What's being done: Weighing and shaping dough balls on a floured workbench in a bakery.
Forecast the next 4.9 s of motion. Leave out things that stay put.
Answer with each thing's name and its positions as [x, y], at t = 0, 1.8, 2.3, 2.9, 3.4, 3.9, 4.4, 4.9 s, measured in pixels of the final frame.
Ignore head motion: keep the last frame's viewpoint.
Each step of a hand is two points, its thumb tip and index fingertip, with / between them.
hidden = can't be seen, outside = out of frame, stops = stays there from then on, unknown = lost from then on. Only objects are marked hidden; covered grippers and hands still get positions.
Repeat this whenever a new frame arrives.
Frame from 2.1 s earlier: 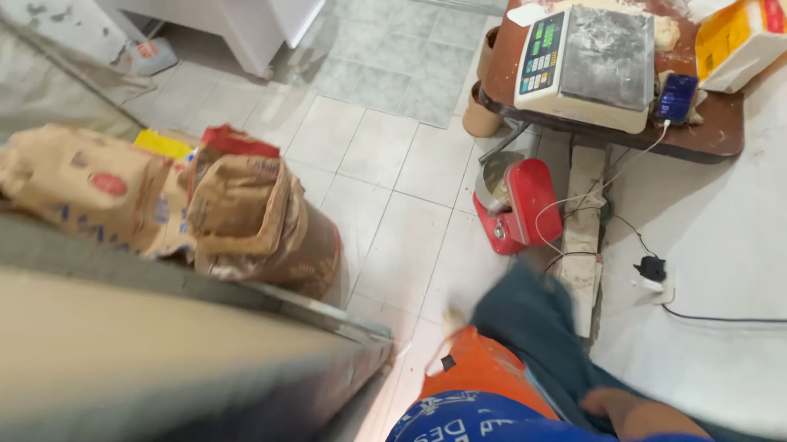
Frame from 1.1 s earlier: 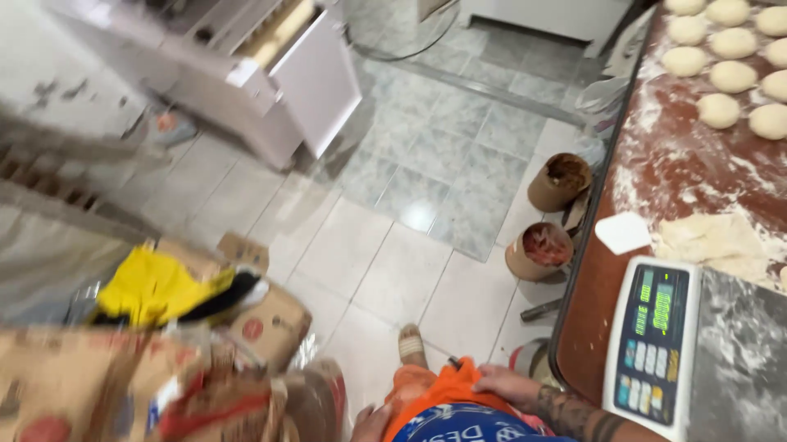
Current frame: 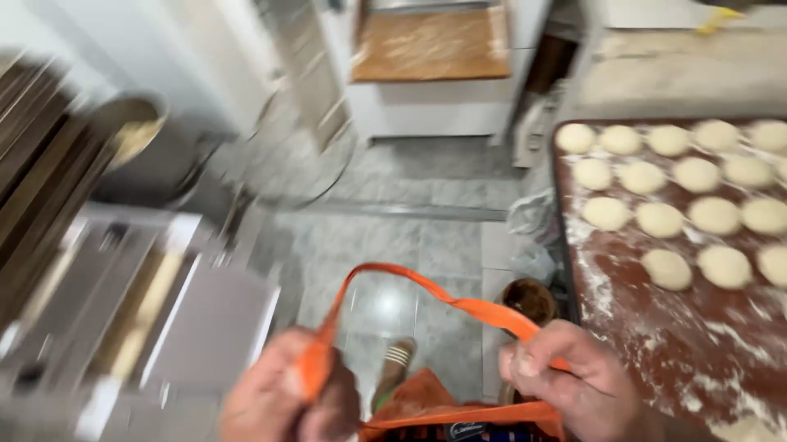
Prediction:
dough piece shaped into a ball: outside outside outside outside outside outside [706, 343] [680, 351]
left hand: [299, 374]/[325, 370] [365, 114]/[379, 124] [453, 126]/[467, 134] [464, 277]/[458, 275] [525, 240]/[522, 240] unknown

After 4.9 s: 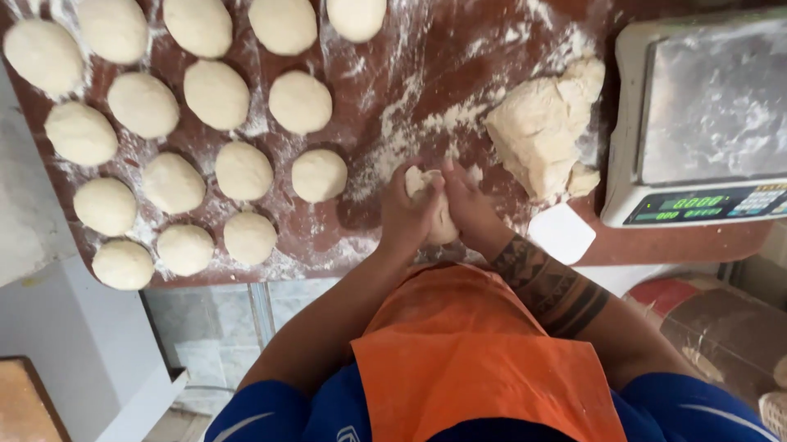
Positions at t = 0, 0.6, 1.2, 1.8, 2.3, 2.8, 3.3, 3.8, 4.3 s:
dough piece shaped into a ball: [433, 203] [425, 129] [438, 157] [436, 168] [434, 170] [452, 132] [415, 149] [397, 170] [423, 187]
left hand: [441, 178]/[407, 160] [367, 169]/[354, 152] [419, 144]/[405, 147] [405, 129]/[423, 143] [408, 133]/[404, 140] [409, 123]/[397, 114] [389, 132]/[394, 131] [365, 150]/[388, 149] [396, 154]/[404, 154]
right hand: [435, 147]/[430, 151] [408, 163]/[410, 145] [435, 139]/[432, 130] [432, 139]/[426, 138] [443, 146]/[436, 129] [424, 133]/[436, 126] [392, 143]/[401, 122] [414, 144]/[406, 114] [419, 146]/[406, 140]

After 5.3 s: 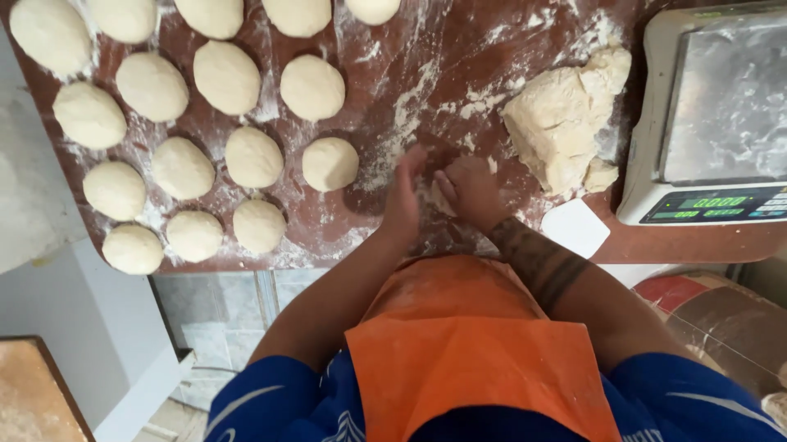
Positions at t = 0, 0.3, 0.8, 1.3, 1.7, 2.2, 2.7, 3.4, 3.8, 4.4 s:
dough piece shaped into a ball: [445, 193] [444, 174] [450, 173] [448, 182] [449, 178] [447, 193] [438, 178] [393, 199] [396, 153] [411, 171]
left hand: [406, 154]/[425, 142] [413, 146]/[443, 138] [420, 142]/[444, 133] [420, 147]/[442, 139] [423, 145]/[444, 143] [411, 153]/[432, 144] [417, 156]/[433, 153] [340, 178]/[355, 168] [382, 161]/[375, 155] [425, 183]/[405, 149]
right hand: [435, 176]/[447, 181] [424, 177]/[441, 163] [450, 157]/[458, 168] [435, 164]/[456, 168] [441, 169]/[456, 163] [446, 178]/[455, 178] [422, 194]/[436, 185] [382, 200]/[389, 193] [467, 165]/[454, 163] [479, 221]/[482, 212]

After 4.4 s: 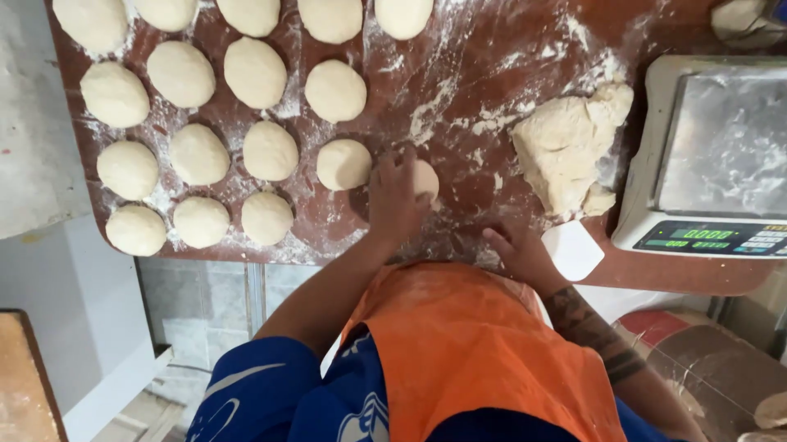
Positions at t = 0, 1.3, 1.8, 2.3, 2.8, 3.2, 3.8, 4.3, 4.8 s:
dough piece shaped into a ball: [418, 183] [331, 218] stops
white plastic dough scraper: [573, 249] [569, 250] [609, 258] [689, 264] [692, 231] [580, 203] [491, 139] [466, 161] [687, 239]
large rough lump of dough: [567, 145] [567, 145] [575, 147] [549, 116] [546, 140] [532, 147] [517, 165] [531, 142] [532, 142]
left hand: [430, 195]/[415, 161] [350, 239]/[337, 214] [557, 230]/[577, 178] [552, 124]/[545, 96] [524, 188]/[521, 123] [504, 190]/[500, 146] [484, 211]/[462, 193] [484, 203]/[464, 180] [529, 213]/[498, 192]
right hand: [481, 234]/[483, 227] [552, 263]/[589, 236] [590, 255]/[609, 252] [657, 266]/[669, 264] [659, 237]/[667, 229] [564, 199]/[567, 184] [487, 150]/[510, 145] [474, 163]/[490, 160] [661, 229]/[676, 232]

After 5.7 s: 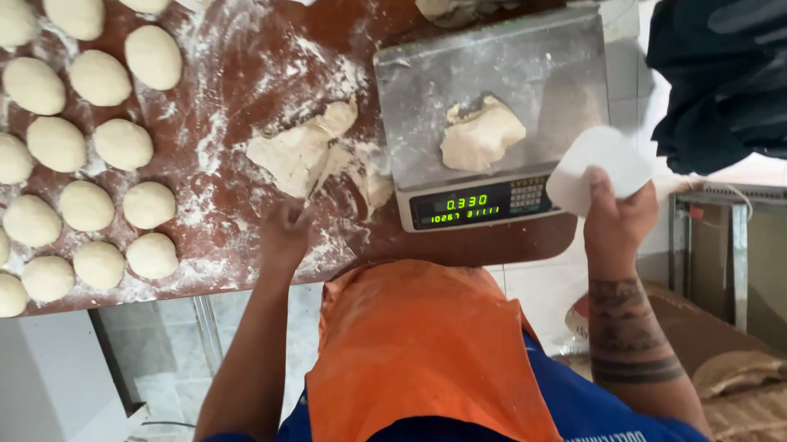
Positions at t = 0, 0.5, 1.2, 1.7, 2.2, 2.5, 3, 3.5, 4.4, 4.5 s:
white plastic dough scraper: [595, 171] [590, 156] [514, 263] [513, 264] [519, 254] [512, 250] [512, 245] [559, 215] [442, 152] [422, 134]
small dough scrap: [376, 188] [376, 188] [376, 188] [376, 188] [376, 188] [386, 190] [421, 129] [425, 126] [423, 123] [413, 122]
left hand: [311, 210]/[305, 201] [335, 223]/[327, 215] [361, 226]/[354, 212] [354, 227]/[349, 213] [355, 227]/[346, 212] [392, 210]/[380, 179] [408, 155]/[398, 119] [359, 192]/[350, 174] [416, 150]/[404, 133] [413, 147]/[402, 133]
right hand: [596, 175]/[616, 163] [592, 161]/[611, 140] [518, 264]/[542, 212] [513, 262]/[538, 208] [516, 254]/[542, 195] [515, 249]/[535, 194] [516, 245]/[534, 193] [560, 216]/[600, 163] [453, 157]/[453, 105] [437, 148]/[430, 94]

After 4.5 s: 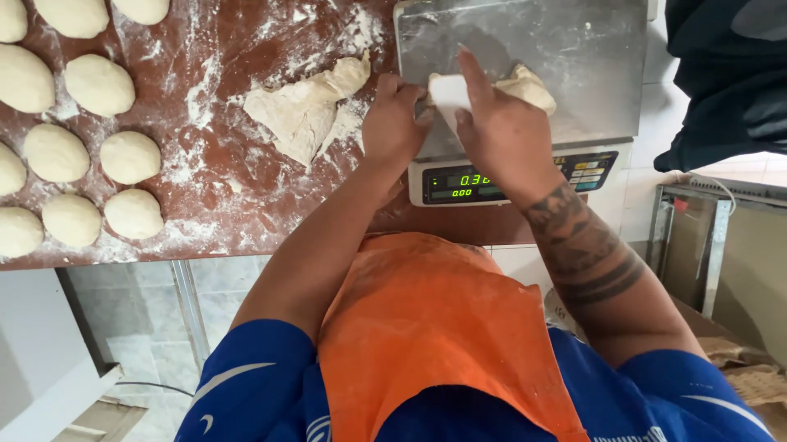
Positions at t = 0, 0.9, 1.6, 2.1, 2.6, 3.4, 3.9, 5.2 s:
white plastic dough scraper: [450, 98] [595, 136] [635, 131] [576, 140] [523, 134] [546, 177] [519, 177] [292, 97]
large rough lump of dough: [303, 110] [303, 110] [303, 110] [303, 110] [303, 110] [303, 110] [303, 110] [280, 128]
cut portion of dough: [526, 92] [526, 92] [526, 92] [526, 92] [500, 95] outside [264, 15] [264, 15]
left hand: [430, 114]/[420, 97] [369, 173]/[355, 172] [363, 150]/[359, 140] [450, 126]/[437, 56] [521, 77]/[510, 66] outside [245, 17]/outside [281, 141]/[252, 123]
right hand: [464, 115]/[466, 54] [602, 135]/[634, 96] [647, 130]/[686, 94] [590, 132]/[617, 100] [535, 121]/[541, 87] [551, 167]/[569, 134] [522, 169]/[542, 132] [283, 101]/[304, 80]

